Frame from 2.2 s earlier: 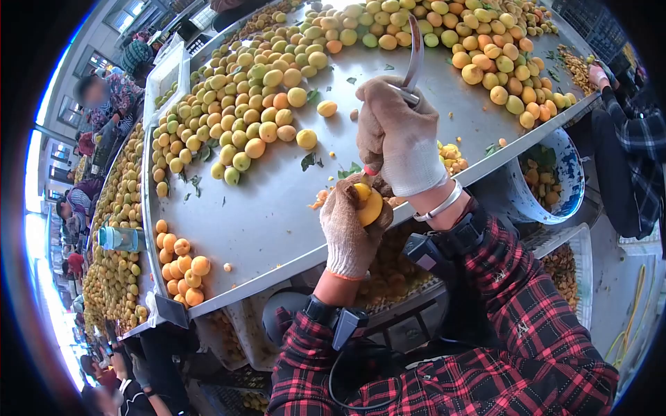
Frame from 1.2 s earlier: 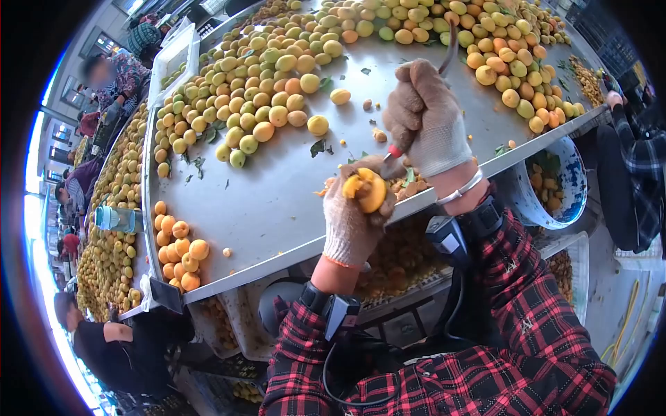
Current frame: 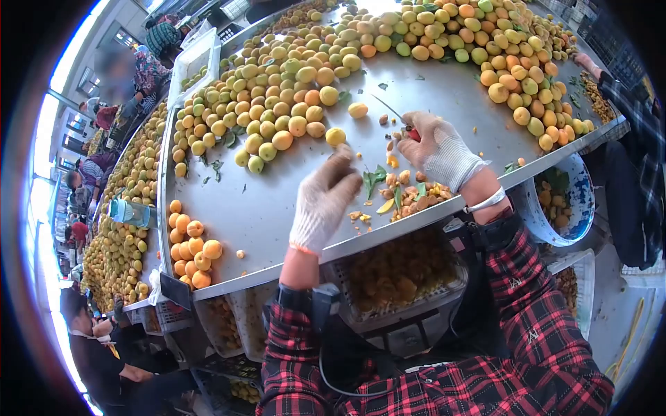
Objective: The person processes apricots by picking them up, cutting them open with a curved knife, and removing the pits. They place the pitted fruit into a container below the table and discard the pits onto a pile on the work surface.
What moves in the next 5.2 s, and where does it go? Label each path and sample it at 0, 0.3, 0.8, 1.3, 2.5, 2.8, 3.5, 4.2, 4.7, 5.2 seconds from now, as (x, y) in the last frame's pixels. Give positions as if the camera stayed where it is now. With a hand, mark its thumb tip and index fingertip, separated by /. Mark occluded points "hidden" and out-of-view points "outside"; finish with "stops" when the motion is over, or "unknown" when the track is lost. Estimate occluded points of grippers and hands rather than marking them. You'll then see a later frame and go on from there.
curved knife with red handle: (407, 126) (410, 115) (392, 132) (355, 178) (353, 186) (355, 185) (354, 187) (352, 189) (335, 198) (353, 201)
yellow apricot: (335, 136) (340, 136) (342, 165) (325, 174) (332, 180) (331, 175) (327, 178) (327, 180) (321, 188) (300, 182)
left hand: (362, 182)/(354, 161) (343, 139)/(339, 113) (338, 160)/(345, 146) (315, 179)/(319, 146) (343, 182)/(334, 157) (343, 190)/(347, 163) (343, 182)/(331, 157) (342, 186)/(328, 159) (332, 191)/(330, 161) (317, 185)/(307, 157)
right hand: (402, 141)/(405, 127) (403, 131)/(403, 130) (391, 136)/(388, 151) (350, 185)/(362, 196) (348, 202)/(351, 190) (349, 202)/(351, 187) (349, 205)/(351, 188) (347, 205)/(349, 189) (327, 220)/(334, 232) (344, 211)/(351, 222)

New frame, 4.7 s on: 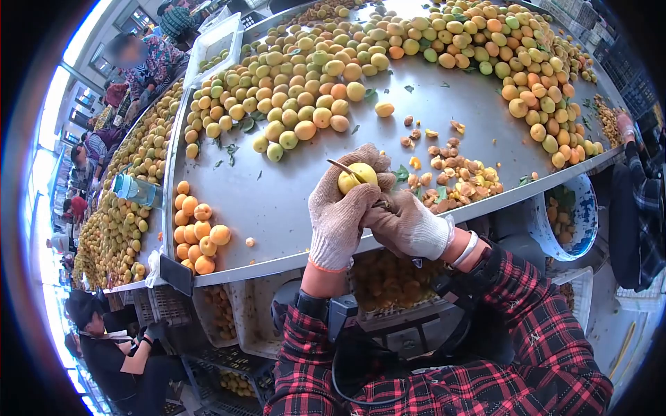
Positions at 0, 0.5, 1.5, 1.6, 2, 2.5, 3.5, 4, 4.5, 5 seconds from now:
curved knife with red handle: (369, 190) (383, 196) (392, 156) (399, 154) (393, 168) (414, 199) (469, 114) (459, 120) (437, 130) (431, 133)
yellow apricot: (358, 179) (337, 171) (359, 171) (361, 172) (370, 172) (347, 195) (413, 193) (414, 189) (413, 190) (405, 183)
left hand: (370, 182)/(366, 153) (355, 175)/(345, 146) (376, 180)/(354, 146) (371, 175)/(360, 149) (345, 168)/(366, 161) (349, 179)/(368, 172) (407, 178)/(418, 170) (395, 175)/(408, 176) (401, 175)/(415, 181) (399, 177)/(406, 180)
right hand: (360, 212)/(364, 224) (374, 204)/(379, 217) (383, 163)/(363, 169) (381, 166)/(369, 171) (374, 168)/(372, 165) (416, 225)/(395, 230) (444, 101)/(434, 113) (436, 105)/(424, 116) (417, 128)/(407, 147) (409, 127)/(403, 148)

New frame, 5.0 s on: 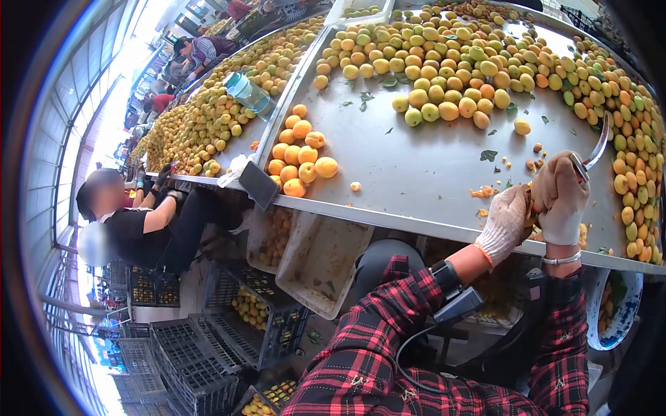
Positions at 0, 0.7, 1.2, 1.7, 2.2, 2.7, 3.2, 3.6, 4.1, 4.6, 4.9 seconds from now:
curved knife with red handle: (579, 168) (594, 173) (589, 180) (605, 179) (540, 189) (562, 182) (607, 172) (599, 161) (569, 179) (531, 190) (530, 191)
yellow apricot: (530, 200) (535, 207) (533, 209) (525, 201) (517, 178) (515, 201) (521, 273) hidden hidden hidden hidden
small yellow-orange apricot: (521, 127) (521, 127) (521, 127) (521, 127) (521, 127) (521, 127) (521, 127) (523, 128) (529, 162) (512, 178) (515, 177)
left hand: (529, 192)/(530, 198) (551, 220)/(544, 194) (543, 225)/(543, 200) (528, 212)/(527, 186) (522, 171)/(519, 163) (524, 189)/(523, 179) (540, 219)/(546, 209) (530, 136)/(528, 114) (540, 174)/(540, 149) (526, 181)/(520, 158) (526, 180)/(527, 159)
right hand: (567, 155)/(554, 169) (589, 154)/(571, 157) (581, 163)/(564, 169) (599, 162)/(586, 162) (524, 199)/(526, 187) (547, 192)/(543, 191) (599, 169)/(589, 173) (600, 164)/(585, 156) (567, 183)/(557, 195) (524, 202)/(519, 206) (518, 204)/(519, 201)

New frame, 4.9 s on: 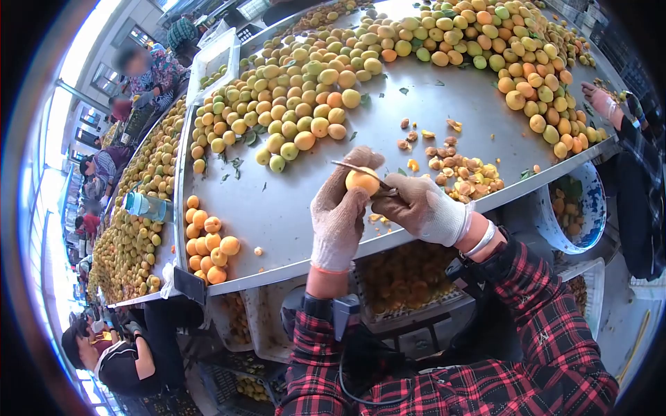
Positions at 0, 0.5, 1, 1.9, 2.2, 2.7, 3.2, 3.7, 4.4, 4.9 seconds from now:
curved knife with red handle: (384, 185) (382, 193) (374, 194) (382, 195) (376, 192) (360, 187) (395, 167) (383, 174) (371, 182) (400, 190)
small yellow-orange apricot: (362, 182) (363, 185) (359, 188) (360, 186) (357, 185) (352, 188) (335, 185) (343, 187) (353, 189) (349, 195)
left hand: (363, 185)/(366, 158) (379, 195)/(367, 158) (372, 194)/(360, 161) (360, 185)/(348, 151) (367, 188)/(358, 162) (359, 186)/(354, 163) (354, 185)/(324, 150) (389, 196)/(356, 151) (322, 166)/(351, 150) (316, 174)/(353, 156)
right hand: (375, 207)/(379, 200) (375, 208)/(383, 199) (372, 211)/(378, 200) (367, 214)/(375, 200) (373, 211)/(375, 198) (354, 223)/(351, 208) (376, 180)/(375, 182) (364, 180)/(366, 195) (353, 184)/(361, 188) (377, 208)/(377, 221)

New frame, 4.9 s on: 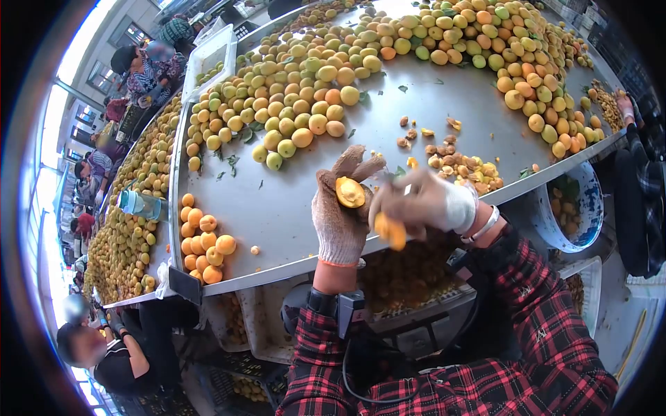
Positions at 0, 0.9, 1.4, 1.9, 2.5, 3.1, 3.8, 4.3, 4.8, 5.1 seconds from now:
curved knife with red handle: (404, 187) (453, 111) (438, 122) (449, 117) (373, 176) (419, 130) (417, 130) (414, 130) (409, 127) (397, 144)
small yellow-orange apricot: (350, 192) (406, 206) (410, 213) (409, 219) (343, 180) (397, 211) hidden hidden hidden hidden
large orange apricot: (302, 137) (302, 137) (302, 137) (302, 137) (302, 137) (302, 137) hidden hidden (327, 147) (344, 154)
left hand: (317, 171)/(354, 152) (418, 201)/(410, 176) (418, 211)/(410, 191) (404, 195)/(416, 190) (349, 165)/(353, 155) (408, 222)/(411, 191) (335, 143)/(310, 117) (313, 148)/(293, 127) (335, 155)/(325, 141) (353, 169)/(338, 134)
right hand: (381, 205)/(380, 218) (432, 99)/(413, 109) (408, 123)/(401, 127) (439, 110)/(423, 138) (363, 190)/(358, 174) (406, 140)/(410, 125) (410, 141)/(415, 129) (412, 144)/(417, 135) (406, 141)/(411, 142) (400, 152)/(391, 157)

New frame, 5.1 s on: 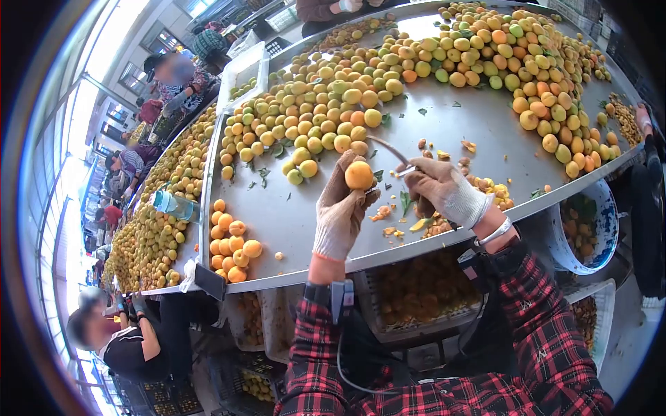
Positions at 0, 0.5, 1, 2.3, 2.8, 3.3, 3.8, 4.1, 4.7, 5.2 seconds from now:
curved knife with red handle: (406, 167) (389, 195) (387, 199) (387, 207) (385, 205) (375, 205) (376, 211) (404, 182) (397, 187) (399, 190)
large orange apricot: (359, 175) (361, 194) (367, 200) (362, 196) (363, 195) (362, 199) (351, 196) (344, 196) (378, 200) (373, 208)
left hand: (366, 188)/(355, 157) (357, 202)/(358, 162) (369, 200)/(370, 174) (364, 201)/(373, 180) (360, 195)/(363, 174) (371, 198)/(363, 180) (355, 195)/(349, 170) (362, 200)/(342, 171) (388, 202)/(366, 172) (344, 186)/(379, 178)
right hand: (408, 174)/(401, 179) (388, 206)/(393, 210) (380, 213)/(386, 209) (376, 222)/(382, 209) (379, 219)/(383, 206) (373, 223)/(373, 213) (369, 226)/(374, 236) (393, 190)/(391, 196) (384, 186)/(383, 201) (382, 193)/(387, 207)

